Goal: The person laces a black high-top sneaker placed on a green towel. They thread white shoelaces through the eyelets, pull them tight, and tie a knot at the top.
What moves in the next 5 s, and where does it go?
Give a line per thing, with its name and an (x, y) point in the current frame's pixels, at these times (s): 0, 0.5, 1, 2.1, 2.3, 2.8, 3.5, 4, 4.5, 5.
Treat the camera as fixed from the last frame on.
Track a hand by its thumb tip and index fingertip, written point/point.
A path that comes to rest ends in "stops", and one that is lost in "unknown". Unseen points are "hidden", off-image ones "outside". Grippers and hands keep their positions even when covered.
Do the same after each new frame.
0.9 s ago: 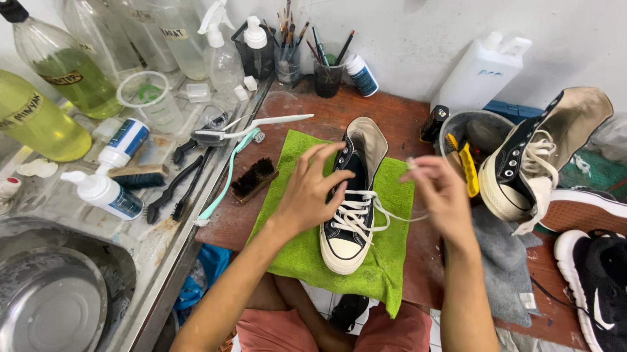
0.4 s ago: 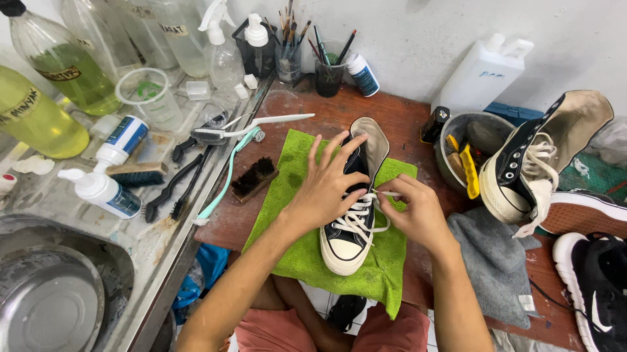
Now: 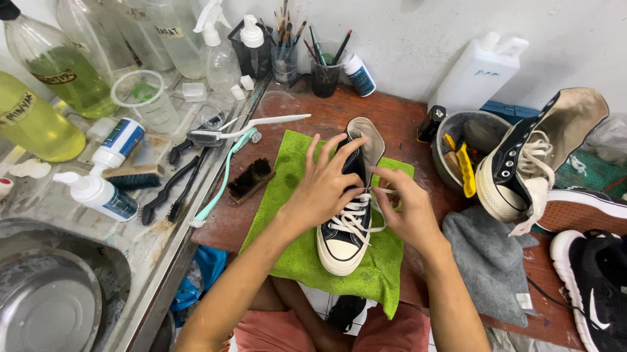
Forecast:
white shoelace: (355, 211) (346, 197) (347, 204) (343, 202) (343, 203) (341, 204) (342, 207) stops
left hand: (361, 191)/(360, 188) (244, 137)/(251, 138) (333, 187)/(336, 182) (246, 140)/(247, 120) (273, 184)/(293, 153) (314, 193)/(331, 185) (276, 153)/(284, 141) (305, 160)/(306, 154) (320, 179)/(320, 170) (328, 191)/(331, 185)
right hand: (376, 192)/(371, 173) (373, 194)/(364, 186) (376, 191)/(372, 190) (412, 212)/(412, 180) (413, 198)/(402, 178) (348, 198)/(345, 194) (364, 235)/(371, 241) (347, 197)/(344, 194) (339, 187)/(336, 178) (341, 186)/(338, 181)

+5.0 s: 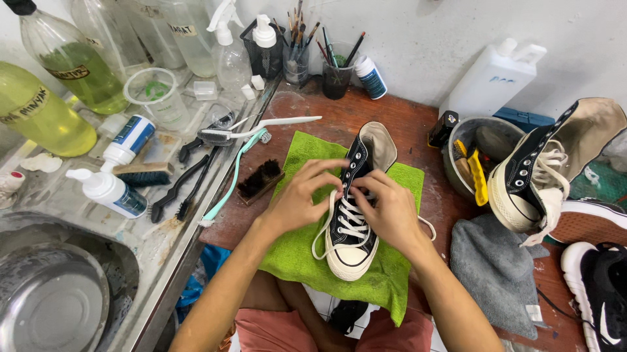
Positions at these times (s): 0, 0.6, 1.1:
white shoelace: (350, 215) (362, 203) (363, 203)
left hand: (340, 196)/(344, 190) (339, 194)/(338, 193) (345, 189)/(358, 176)
right hand: (353, 192)/(350, 186) (543, 166)/(544, 165) (513, 156)/(514, 152)

